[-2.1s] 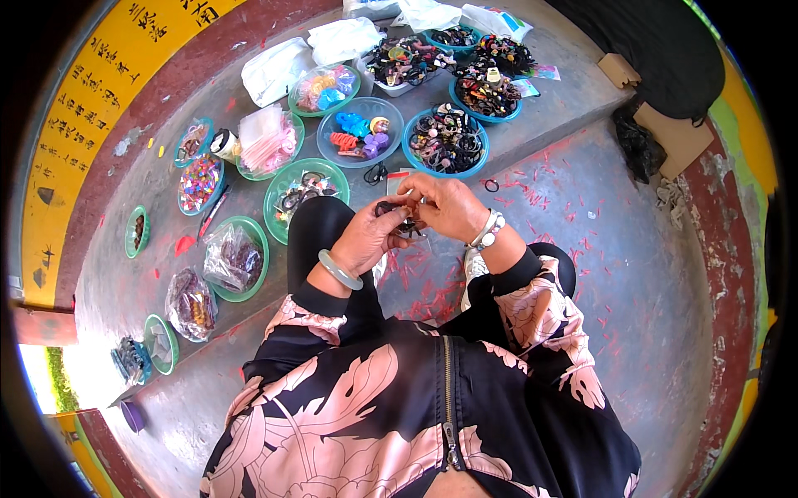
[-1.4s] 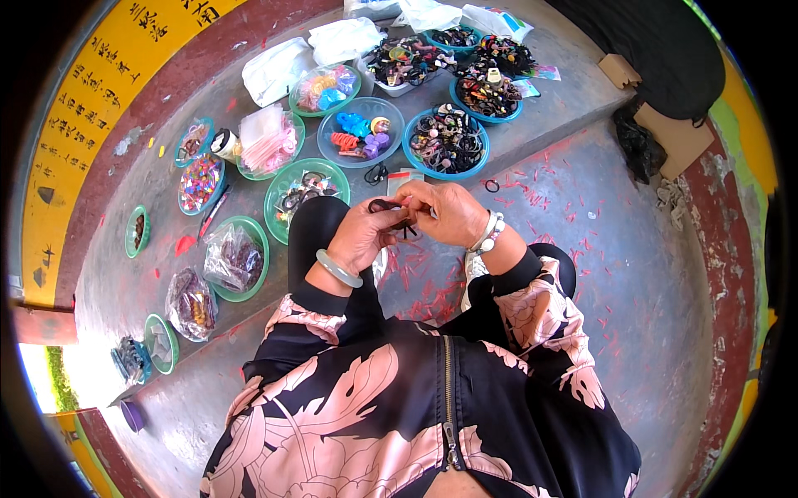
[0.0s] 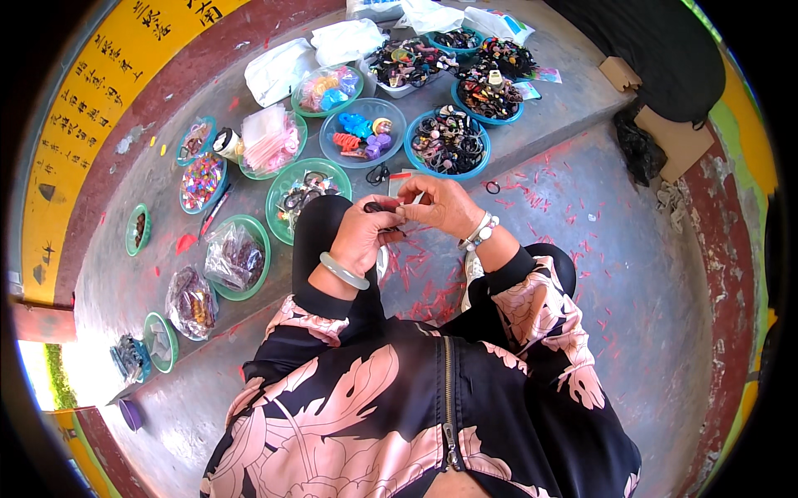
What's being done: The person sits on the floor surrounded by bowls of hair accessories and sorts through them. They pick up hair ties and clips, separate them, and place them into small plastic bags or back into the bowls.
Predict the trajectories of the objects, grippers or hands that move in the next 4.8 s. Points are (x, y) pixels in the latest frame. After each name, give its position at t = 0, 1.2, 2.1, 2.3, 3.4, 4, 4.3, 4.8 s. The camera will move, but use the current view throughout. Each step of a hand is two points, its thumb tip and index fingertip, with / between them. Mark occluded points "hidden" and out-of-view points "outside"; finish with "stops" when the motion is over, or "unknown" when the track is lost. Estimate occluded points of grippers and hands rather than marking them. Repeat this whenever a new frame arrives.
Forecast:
bunch of dark hair ties: (384, 212) (410, 218) (410, 219) (409, 217) (418, 228) (418, 229) (411, 229) (411, 228)
small clear bag with red strip: (411, 203) (422, 230) (423, 234) (425, 229) (426, 213) (425, 215) (426, 210) (421, 209)
left hand: (398, 214)/(397, 203) (410, 226)/(418, 226) (414, 228)/(417, 232) (414, 228)/(416, 232) (423, 235)/(429, 227) (420, 234)/(428, 228) (411, 223)/(418, 218) (409, 223)/(417, 218)
right hand: (403, 212)/(403, 196) (415, 212)/(418, 211) (414, 217)/(416, 214) (416, 213)/(415, 211) (425, 234)/(421, 214) (425, 240)/(425, 221) (426, 224)/(421, 215) (421, 215)/(421, 211)

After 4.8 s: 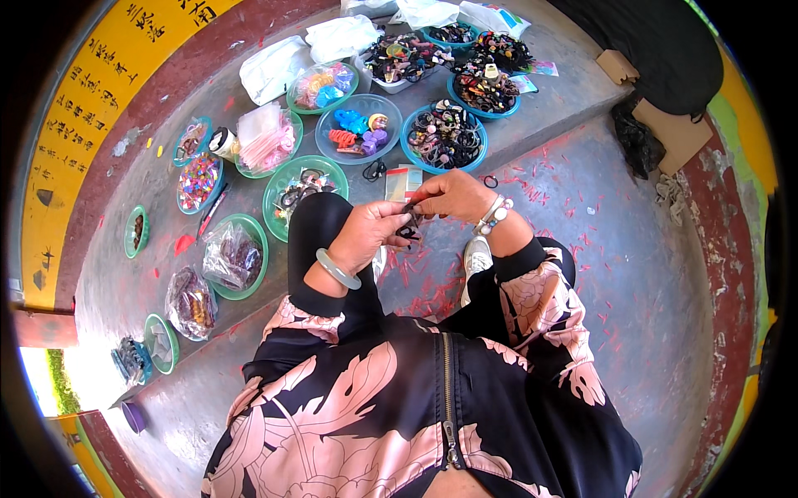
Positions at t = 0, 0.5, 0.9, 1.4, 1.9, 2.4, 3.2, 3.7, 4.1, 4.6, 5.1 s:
bunch of dark hair ties: (408, 223) (410, 222) (407, 222) (410, 224) (415, 228) (395, 212) (387, 195) (386, 193) (391, 194) (391, 197) (398, 200)
small clear bag with red strip: (418, 203) (415, 203) (415, 202) (418, 203) (415, 206) (403, 195) (390, 185) stops
left hand: (406, 218)/(414, 213) (406, 215)/(414, 211) (405, 212)/(415, 210) (405, 212)/(419, 210) (412, 220)/(422, 213) (387, 198)/(397, 201) (373, 183)/(384, 182) (370, 181)/(381, 180) (375, 181)/(388, 183) (374, 183)/(387, 187) (382, 187)/(391, 183)
right hand: (418, 209)/(418, 205) (419, 205)/(416, 200) (418, 206)/(417, 205) (423, 211)/(424, 205) (425, 226)/(430, 214) (413, 191)/(410, 184) (403, 187)/(404, 180) (413, 179)/(409, 177) (411, 180)/(408, 179) (406, 187)/(403, 180) (408, 188)/(410, 181)

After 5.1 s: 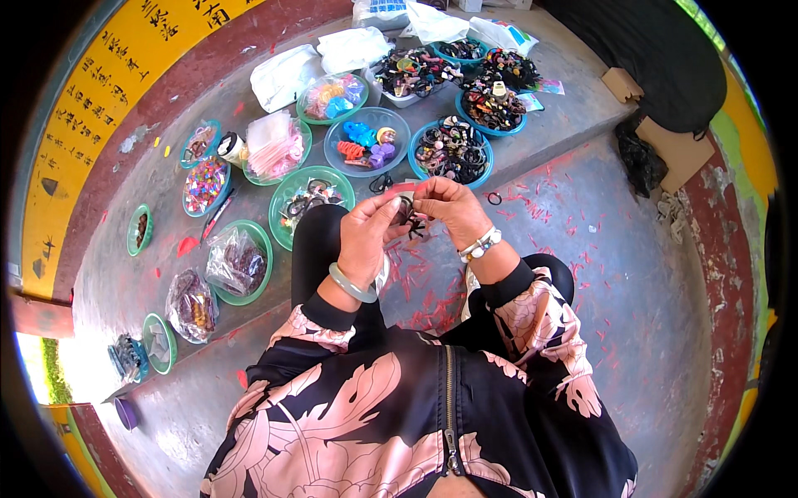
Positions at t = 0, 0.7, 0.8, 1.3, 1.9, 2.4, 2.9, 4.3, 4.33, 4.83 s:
bunch of dark hair ties: (407, 215) (405, 238) (403, 248) (390, 290) (383, 289) (391, 269) (412, 276) stops
small clear bag with red strip: (404, 199) (411, 228) (410, 237) (390, 273) (386, 270) (400, 260) (421, 264) (415, 258) stops
left hand: (391, 201)/(400, 198) (388, 218)/(399, 219) (388, 229)/(400, 228) (372, 265)/(383, 263) (368, 265)/(382, 260) (389, 262)/(398, 257) (409, 270)/(420, 259) (402, 257)/(416, 255) stops
right hand: (416, 204)/(418, 197) (413, 223)/(411, 219) (412, 232)/(410, 228) (398, 267)/(396, 264) (397, 267)/(395, 262) (419, 265)/(419, 245) (427, 273)/(421, 258) (419, 277)/(422, 266) (420, 277)/(422, 266) (422, 270)/(420, 259)

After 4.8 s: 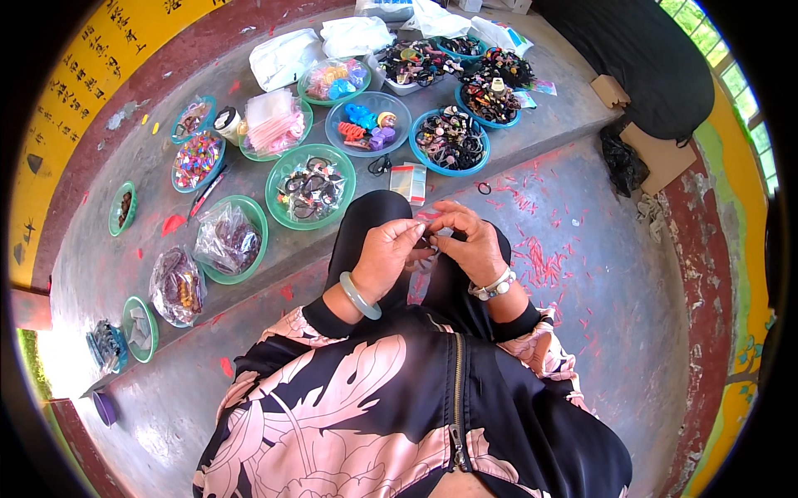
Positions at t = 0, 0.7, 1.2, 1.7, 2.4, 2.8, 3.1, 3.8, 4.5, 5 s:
left hand: (417, 227)/(428, 228) (411, 222)/(423, 223) (406, 218)/(419, 218) (407, 219)/(419, 217) (412, 222)/(422, 216) (416, 226)/(427, 222) (412, 225)/(422, 222) (426, 239)/(434, 224) (420, 249)/(430, 235) (420, 251)/(430, 238)
right hand: (436, 240)/(435, 229) (438, 233)/(445, 220) (440, 223)/(438, 218) (443, 222)/(440, 220) (449, 220)/(440, 223) (453, 222)/(442, 226) (469, 219)/(460, 220) (442, 235)/(443, 226) (436, 245)/(440, 245) (436, 244)/(439, 243)

